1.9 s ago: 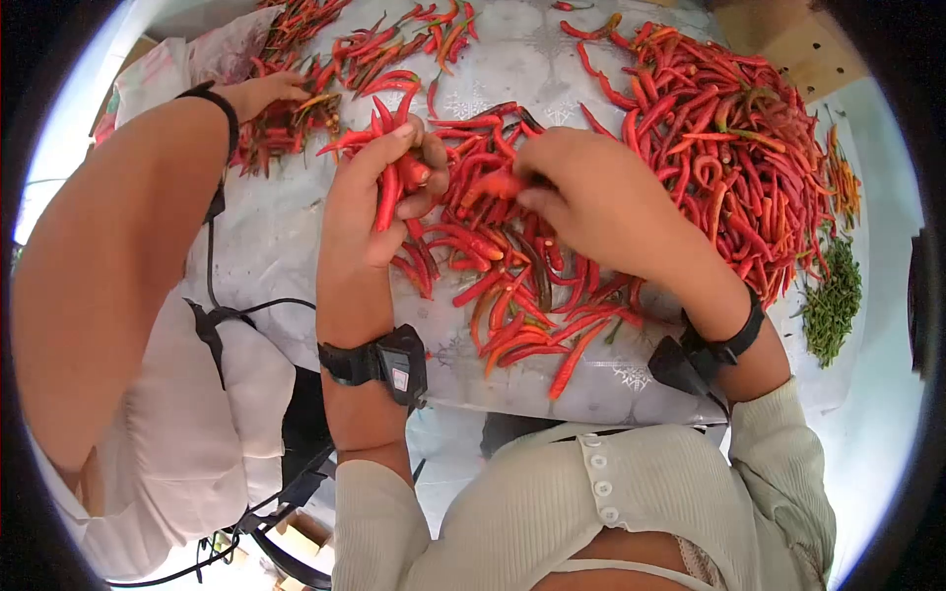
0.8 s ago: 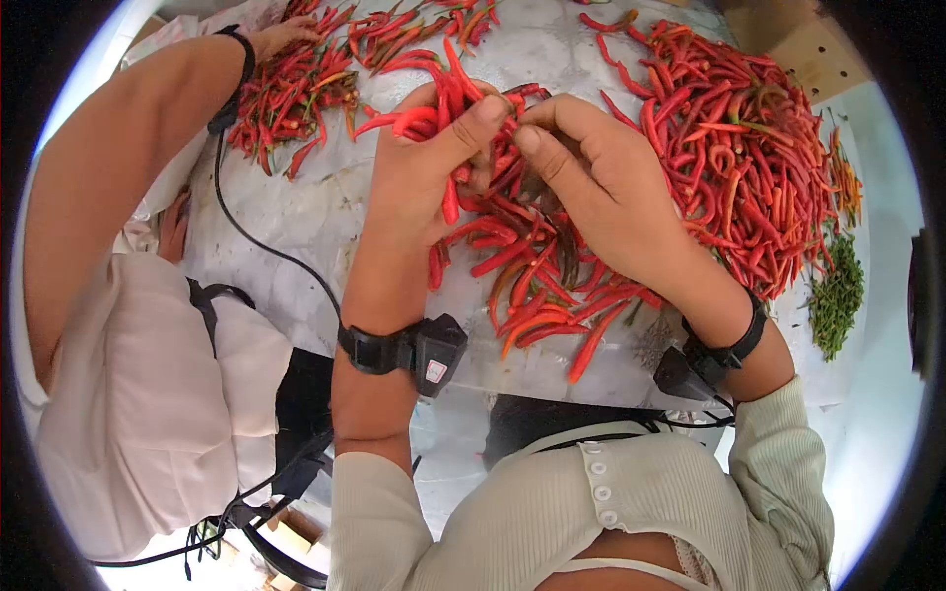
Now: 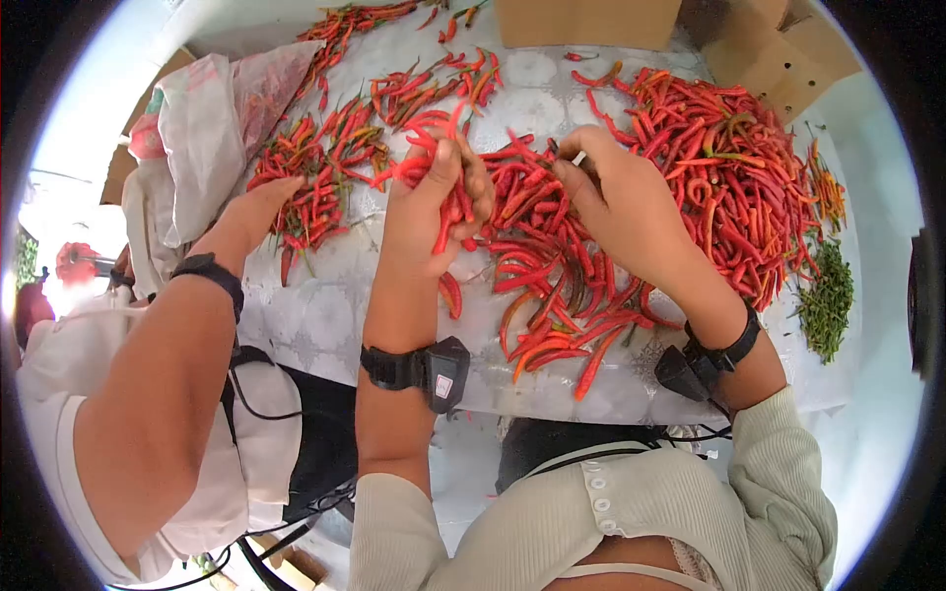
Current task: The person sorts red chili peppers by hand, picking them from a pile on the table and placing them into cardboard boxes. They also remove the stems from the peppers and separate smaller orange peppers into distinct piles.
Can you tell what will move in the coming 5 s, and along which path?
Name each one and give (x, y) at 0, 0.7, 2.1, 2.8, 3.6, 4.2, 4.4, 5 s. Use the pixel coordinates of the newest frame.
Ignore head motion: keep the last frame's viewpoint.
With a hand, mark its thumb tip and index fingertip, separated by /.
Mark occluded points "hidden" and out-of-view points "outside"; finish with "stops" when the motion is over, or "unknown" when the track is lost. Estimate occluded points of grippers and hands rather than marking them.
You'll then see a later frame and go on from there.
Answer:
bunch of red chili peppers: (433, 160) (468, 172) (447, 169) (448, 168) (459, 172) stops
small orange chili pepper: hidden (540, 200) (697, 145) hidden hidden hidden hidden hidden
left hand: (441, 142)/(462, 152) (515, 184)/(503, 165) (476, 164)/(476, 156) (477, 157)/(483, 161) (486, 160)/(494, 168) stops
right hand: (562, 167)/(569, 158) (545, 174)/(545, 178) (706, 159)/(712, 143) (691, 236)/(673, 194) (555, 268)/(560, 248) (586, 251)/(584, 232) (592, 211)/(592, 192) (576, 226)/(567, 211)

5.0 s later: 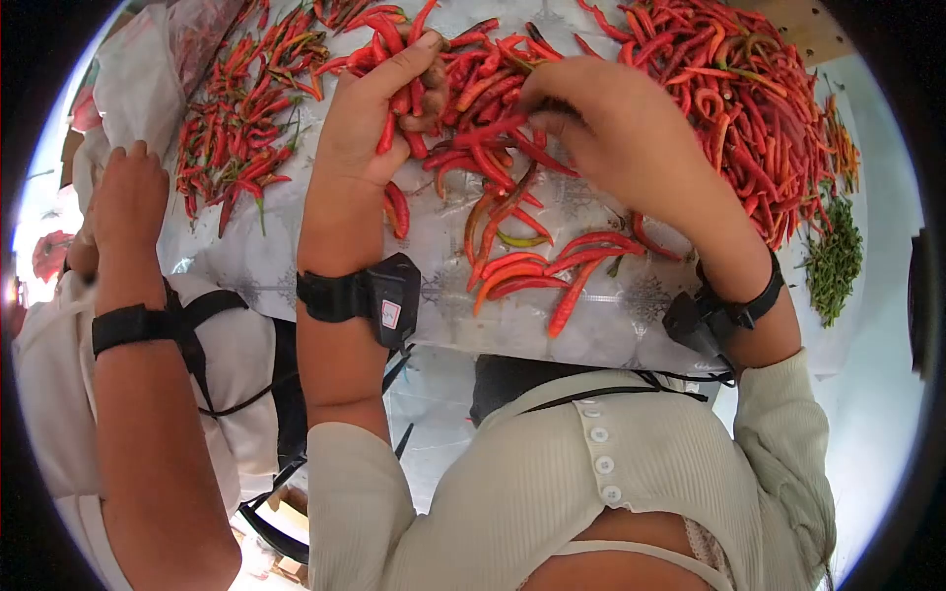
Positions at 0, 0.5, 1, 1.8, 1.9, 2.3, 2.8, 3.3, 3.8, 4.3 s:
bunch of red chili peppers: (387, 62) (389, 57) (436, 61) (367, 61) (368, 63) (392, 62) (448, 84) (385, 65) (454, 66) (452, 77)
left hand: (421, 45)/(438, 45) (423, 42)/(438, 50) (481, 71)/(472, 53) (395, 25)/(396, 53) (400, 31)/(393, 57) (424, 38)/(426, 56) (497, 111)/(493, 75) (406, 39)/(423, 53) (502, 87)/(494, 58) (515, 117)/(504, 71)
right hand: (549, 121)/(537, 101) (513, 194)/(522, 169) (524, 114)/(524, 96) (604, 191)/(605, 173) (618, 232)/(614, 213) (572, 182)/(574, 158) (516, 98)/(520, 85) (540, 189)/(545, 169) (528, 82)/(534, 65) (531, 76)/(537, 80)

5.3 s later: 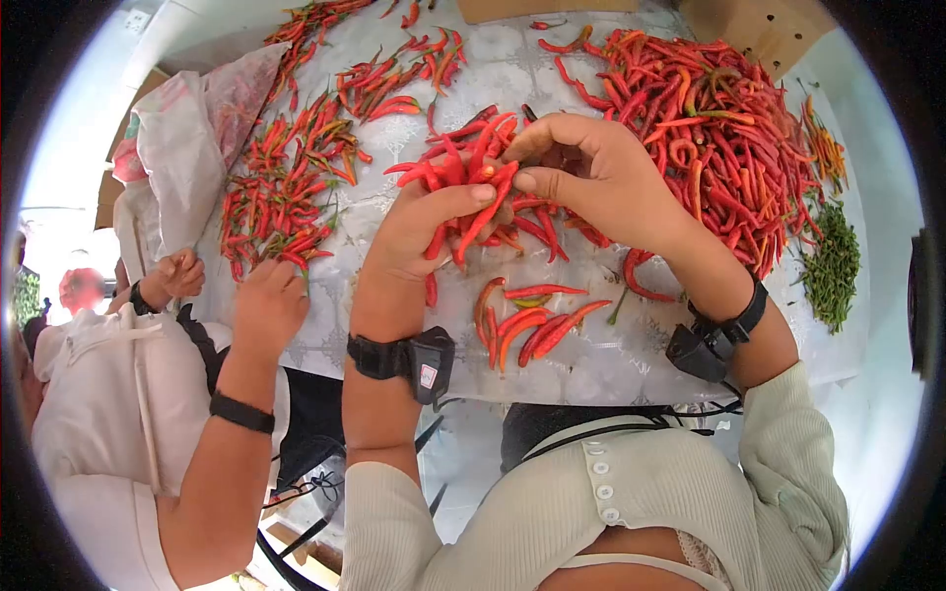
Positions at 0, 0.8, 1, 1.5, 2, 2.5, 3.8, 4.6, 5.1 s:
bunch of red chili peppers: (452, 174) (368, 152) (372, 151) (453, 161) (422, 157) (397, 168) (459, 186) (406, 168) (361, 157)
thick orange-red chili pepper: hidden hidden hidden hidden hidden hidden hidden (487, 140) (394, 173)
left hand: (488, 190)/(499, 163) (382, 138)/(396, 123) (389, 137)/(398, 125) (470, 180)/(451, 166) (451, 162)/(433, 149) (430, 158)/(428, 157) (462, 209)/(447, 184) (449, 168)/(454, 160) (368, 143)/(383, 146)
right hand: (519, 177)/(512, 160) (515, 196)/(482, 165) (528, 228)/(497, 212) (548, 189)/(545, 178) (557, 148)/(543, 131) (539, 189)/(520, 171) (587, 154)/(592, 144) (536, 151)/(527, 139) (545, 185)/(543, 165)

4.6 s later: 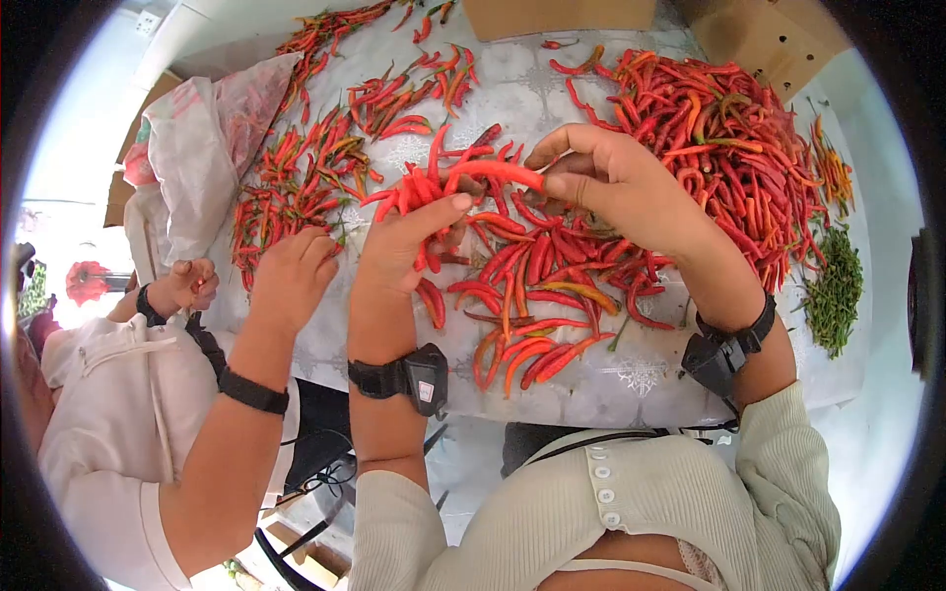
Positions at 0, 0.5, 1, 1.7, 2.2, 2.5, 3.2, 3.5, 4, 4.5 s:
bunch of red chili peppers: (417, 198) (373, 189) (401, 182) (419, 190) (398, 186) (379, 182) (383, 179) (399, 182) (424, 187) (368, 196)
thick orange-red chili pepper: (497, 173) (406, 205) hidden hidden (410, 231) (400, 224) (395, 229) (407, 231) (447, 238) (385, 228)
left hand: (459, 200)/(464, 190) (379, 175)/(394, 178) (438, 189)/(422, 185) (453, 204)/(450, 194) (408, 184)/(434, 166) (385, 178)/(404, 165) (400, 173)/(413, 162) (418, 174)/(427, 168) (457, 185)/(451, 172) (383, 175)/(379, 165)
right hand: (544, 187)/(536, 173) (552, 216)/(551, 196) (554, 202)/(547, 186) (540, 174)/(529, 162) (545, 176)/(529, 153) (554, 179)/(546, 147) (544, 195)/(525, 176) (535, 220)/(526, 209) (506, 226)/(498, 208) (533, 217)/(535, 205)

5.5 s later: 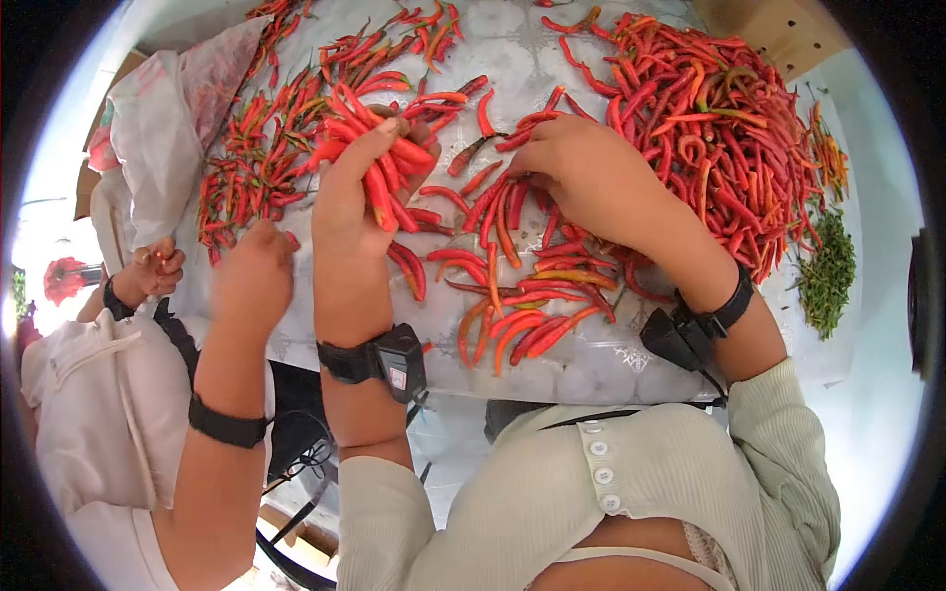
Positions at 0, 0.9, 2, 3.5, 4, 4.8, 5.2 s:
bunch of red chili peppers: (365, 142) (375, 147) (380, 149) (442, 147) (383, 147) stops
thick orange-red chili pepper: (378, 195) (387, 207) (390, 189) hidden (392, 207) stops
left hand: (384, 125)/(388, 116) (412, 137)/(404, 119) (389, 123)/(394, 116) (516, 182)/(468, 108) (409, 144)/(402, 100) (398, 141)/(402, 104) (409, 141)/(412, 104)
right hand: (547, 181)/(528, 167) (515, 213)/(510, 196) (553, 204)/(543, 178) (515, 169)/(514, 165) (582, 228)/(575, 199) (577, 251)/(594, 242) (545, 179)/(542, 168)

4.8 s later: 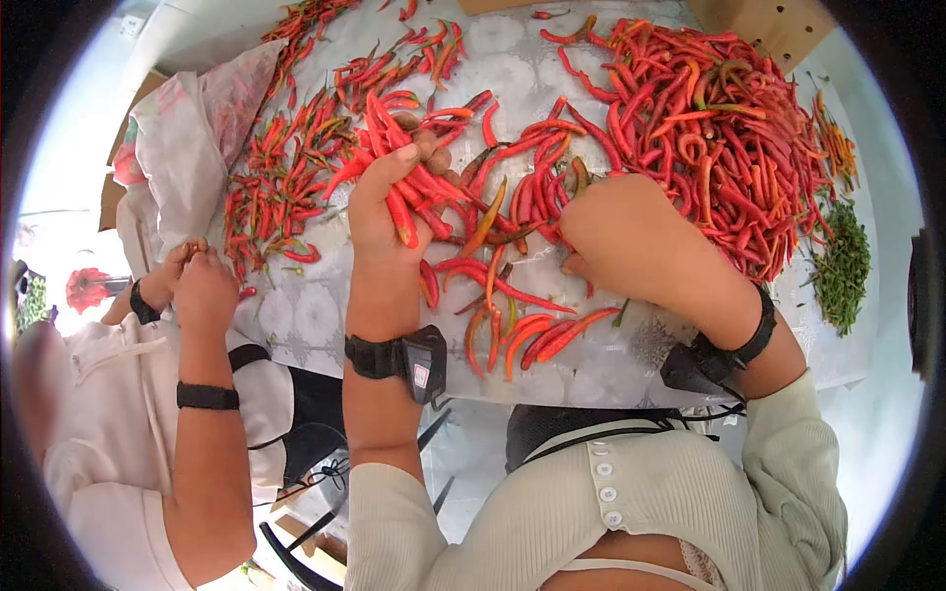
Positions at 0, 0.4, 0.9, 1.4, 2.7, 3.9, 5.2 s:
bunch of red chili peppers: (395, 163) (388, 160) (425, 167) (414, 155) (402, 160) (395, 157) (400, 165)
thick orange-red chili pepper: (401, 216) (401, 219) (443, 237) hidden (419, 218) (411, 217) (409, 222)
short red chili pepper: hidden (518, 157) (478, 159) hidden hidden hidden hidden
left hand: (403, 155)/(407, 121) (412, 154)/(415, 120) (484, 178)/(447, 132) (463, 166)/(429, 141) (443, 150)/(423, 133) (431, 147)/(414, 128) (438, 152)/(425, 139)
right hand: (581, 254)/(598, 244) (540, 183)/(538, 173) (514, 186)/(521, 178) (616, 156)/(605, 135) (527, 238)/(498, 210) (535, 166)/(527, 137) (532, 144)/(533, 135)

